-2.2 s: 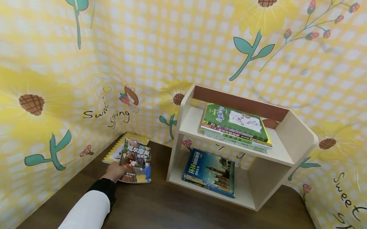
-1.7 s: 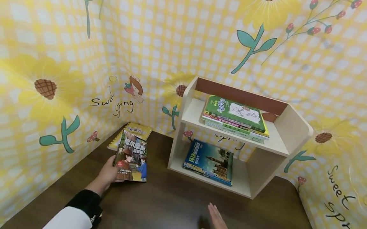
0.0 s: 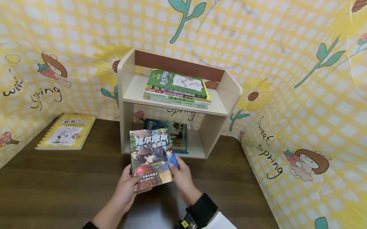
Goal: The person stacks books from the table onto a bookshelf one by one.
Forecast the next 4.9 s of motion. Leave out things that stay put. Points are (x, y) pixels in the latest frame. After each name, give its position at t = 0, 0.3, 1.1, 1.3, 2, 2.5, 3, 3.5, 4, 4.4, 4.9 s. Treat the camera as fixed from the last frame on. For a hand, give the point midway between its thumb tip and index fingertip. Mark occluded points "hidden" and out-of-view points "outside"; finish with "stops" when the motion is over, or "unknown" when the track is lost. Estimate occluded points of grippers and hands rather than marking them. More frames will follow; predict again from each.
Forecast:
colorful detective cartoon book: (153, 157) (153, 167) (157, 178) (157, 177) (154, 170) (153, 158) (156, 154) (158, 150) (160, 146) (160, 140) (162, 135)
left hand: (134, 166) (129, 161) (131, 169) (131, 171) (127, 167) (126, 160) (132, 156) (134, 155) (136, 152) (137, 144) (140, 140)
right hand: (167, 157) (168, 158) (172, 163) (174, 160) (176, 163) (170, 164) (172, 160) (173, 158) (174, 154) (173, 148) (173, 145)

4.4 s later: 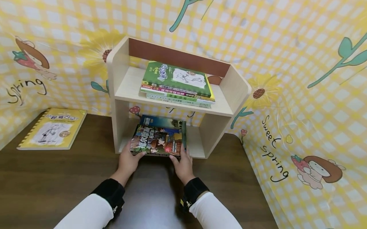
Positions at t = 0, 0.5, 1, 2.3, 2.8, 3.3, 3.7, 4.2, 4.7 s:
colorful detective cartoon book: (158, 140) (159, 135) (160, 132) stops
yellow diary book: (53, 129) (53, 129) (53, 129) (53, 129) (56, 129) (57, 132) (57, 136) (53, 135) (47, 144)
left hand: (132, 145) (135, 140) (138, 137) (70, 146) (32, 142) (33, 148) (33, 153) (33, 156) (31, 169)
right hand: (171, 148) (172, 145) (171, 143) (165, 161) (166, 183) (166, 184) (165, 185) (164, 186) (153, 183)

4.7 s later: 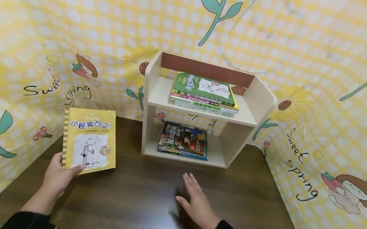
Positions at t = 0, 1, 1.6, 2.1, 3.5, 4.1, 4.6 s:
yellow diary book: (89, 140) (166, 162) (178, 169) (172, 193) (175, 168) (179, 152) (193, 132)
left hand: (77, 160) (151, 180) (157, 176) (143, 167) (145, 167) (146, 155) (164, 134)
right hand: (175, 184) (178, 165) (193, 165) (188, 176) (197, 163) (202, 165) (215, 146)

